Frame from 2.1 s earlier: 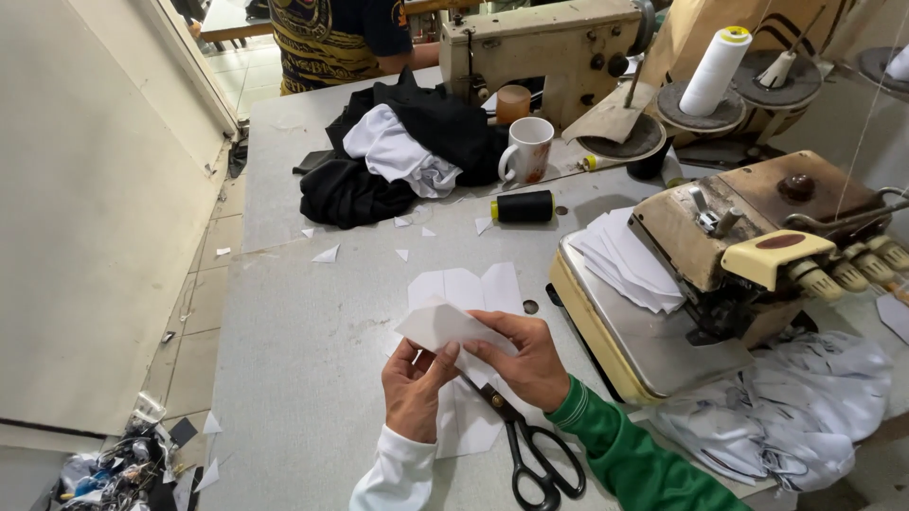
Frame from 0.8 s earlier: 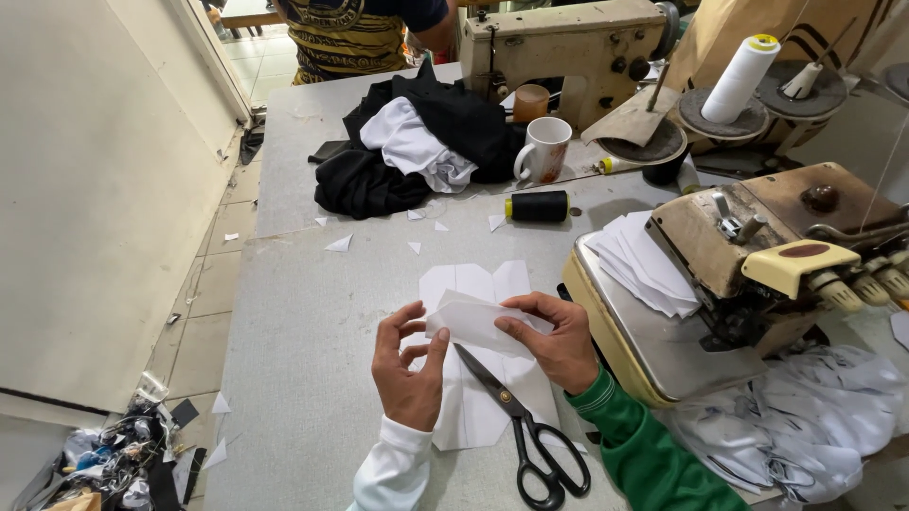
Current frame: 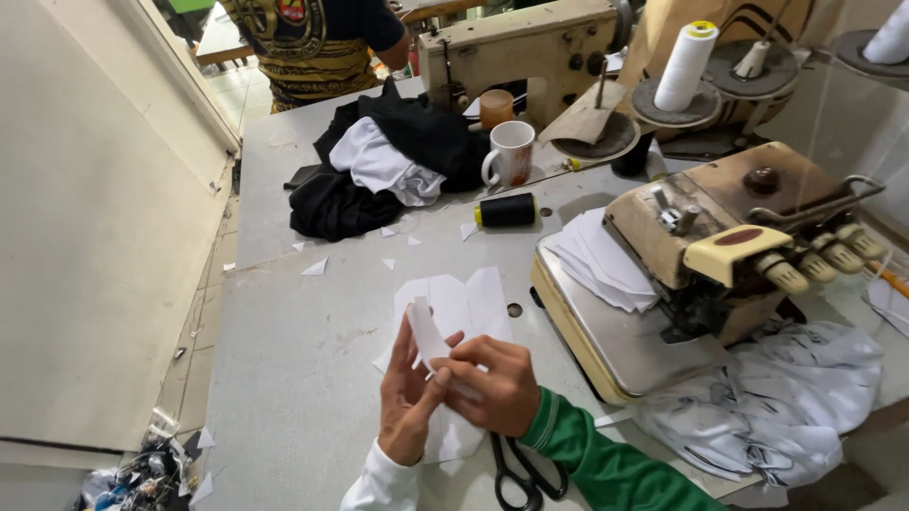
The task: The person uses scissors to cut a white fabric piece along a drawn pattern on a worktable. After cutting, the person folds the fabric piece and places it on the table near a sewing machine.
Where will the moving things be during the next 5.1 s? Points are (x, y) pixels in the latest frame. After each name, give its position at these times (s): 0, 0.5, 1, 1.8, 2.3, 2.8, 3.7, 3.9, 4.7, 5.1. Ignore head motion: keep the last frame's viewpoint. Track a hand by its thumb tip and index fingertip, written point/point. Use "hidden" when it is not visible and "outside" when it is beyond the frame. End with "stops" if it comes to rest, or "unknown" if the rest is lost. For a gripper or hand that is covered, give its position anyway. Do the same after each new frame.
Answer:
small white cut fabric piece: (430, 345) (413, 333) (426, 361) (432, 351) (422, 354) (448, 351) (467, 349) (448, 352) (441, 330) (447, 325)
left hand: (443, 372)/(405, 309) (404, 354)/(362, 298) (379, 347)/(393, 344) (416, 347)/(409, 339) (396, 350)/(393, 339) (406, 350)/(414, 331) (455, 371)/(462, 333) (435, 361)/(446, 359) (396, 347)/(391, 327) (433, 364)/(398, 321)
right hand: (431, 381)/(435, 361) (463, 352)/(456, 337) (469, 325)/(468, 333) (469, 330)/(469, 317) (471, 326)/(470, 325) (474, 321)/(468, 296) (496, 298)/(474, 305) (477, 321)/(478, 314) (473, 322)/(473, 291) (482, 311)/(482, 286)

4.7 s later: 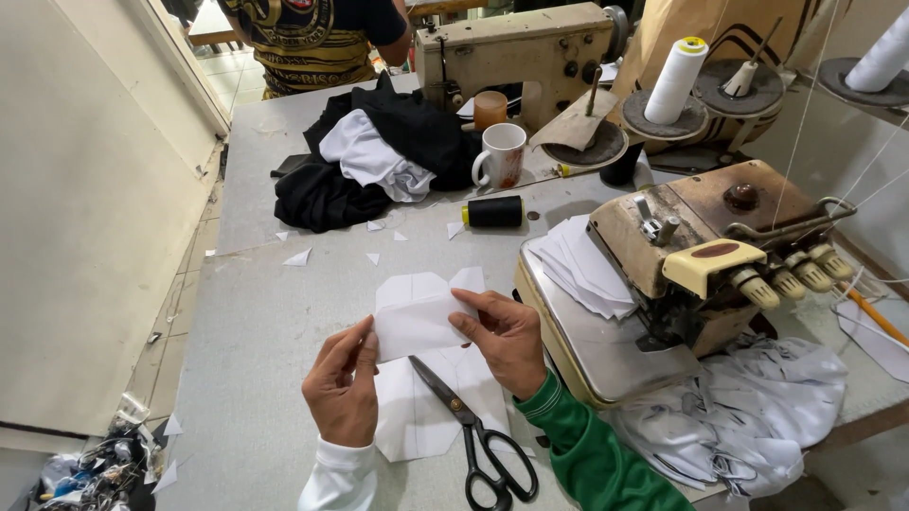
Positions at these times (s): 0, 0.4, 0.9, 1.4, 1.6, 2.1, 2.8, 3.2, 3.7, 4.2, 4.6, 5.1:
small white cut fabric piece: (420, 325) (427, 320) (415, 315) (412, 311) (416, 314) (422, 327) (426, 326) (430, 334) (445, 371) (399, 330) (414, 345) (432, 348)
left hand: (373, 340)/(370, 320) (410, 359)/(377, 313) (394, 346)/(362, 318) (390, 343)/(352, 311) (388, 343)/(359, 316) (383, 348)/(368, 323) (383, 347)/(378, 321) (393, 359)/(384, 327) (434, 377)/(434, 379) (410, 350)/(408, 340) (390, 353)/(360, 315) (405, 354)/(399, 331)
right hand: (453, 319)/(455, 287) (463, 308)/(465, 283) (455, 318)/(455, 284) (458, 324)/(461, 279) (464, 316)/(466, 280) (467, 311)/(469, 289) (470, 306)/(474, 288) (468, 309)/(466, 292) (449, 328)/(438, 305) (436, 340)/(426, 339) (458, 326)/(441, 319) (462, 312)/(454, 310)

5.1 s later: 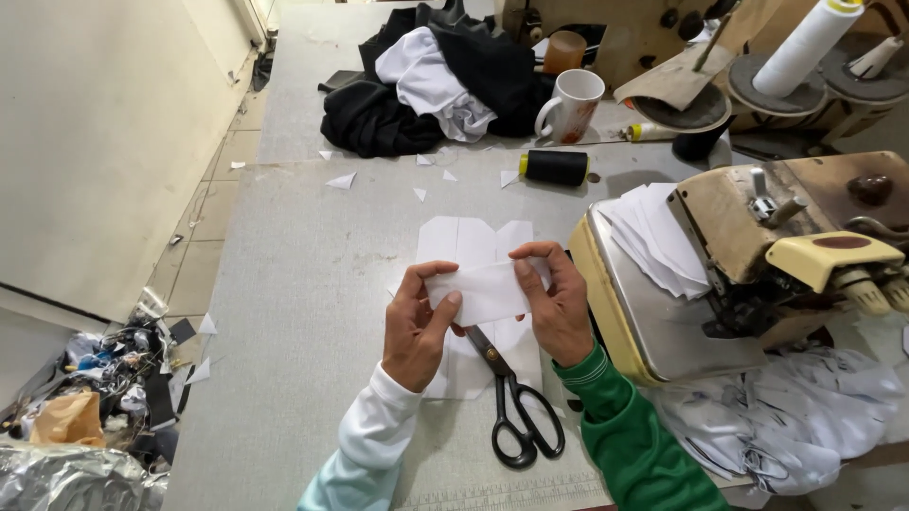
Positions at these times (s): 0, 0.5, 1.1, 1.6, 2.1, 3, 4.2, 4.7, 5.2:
small white cut fabric piece: (484, 292) (488, 290) (484, 291) (473, 289) (484, 299) (460, 287) (477, 264) (470, 262) (471, 287)
left hand: (455, 294)/(452, 269) (452, 290)/(450, 268) (445, 287)/(445, 267) (428, 283)/(431, 266) (441, 293)/(445, 274) (420, 296)/(414, 257) (432, 280)/(405, 242) (428, 277)/(400, 248) (423, 286)/(413, 283)
right hand: (524, 260)/(513, 257) (529, 263)/(525, 256) (521, 267)/(523, 257) (505, 283)/(507, 259) (518, 276)/(513, 269) (508, 303)/(512, 244) (513, 274)/(520, 259) (523, 270)/(521, 249) (524, 282)/(525, 288)

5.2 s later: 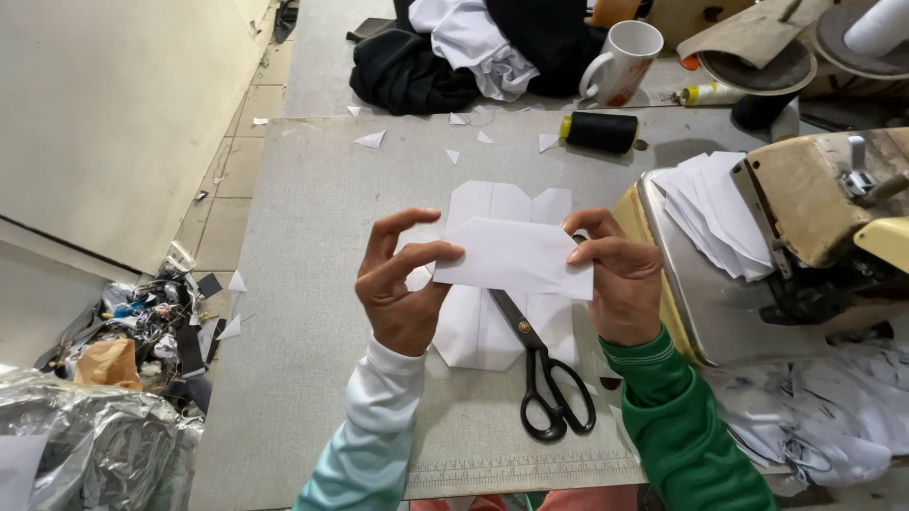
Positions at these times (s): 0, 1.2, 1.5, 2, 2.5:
small white cut fabric piece: (514, 257) (518, 235) stops
left hand: (464, 253)/(455, 250) (465, 247)/(451, 221) stops
right hand: (570, 254)/(572, 260) (575, 240)/(581, 216) (579, 238)/(589, 218) (580, 235)/(588, 219) (574, 234)/(581, 215)

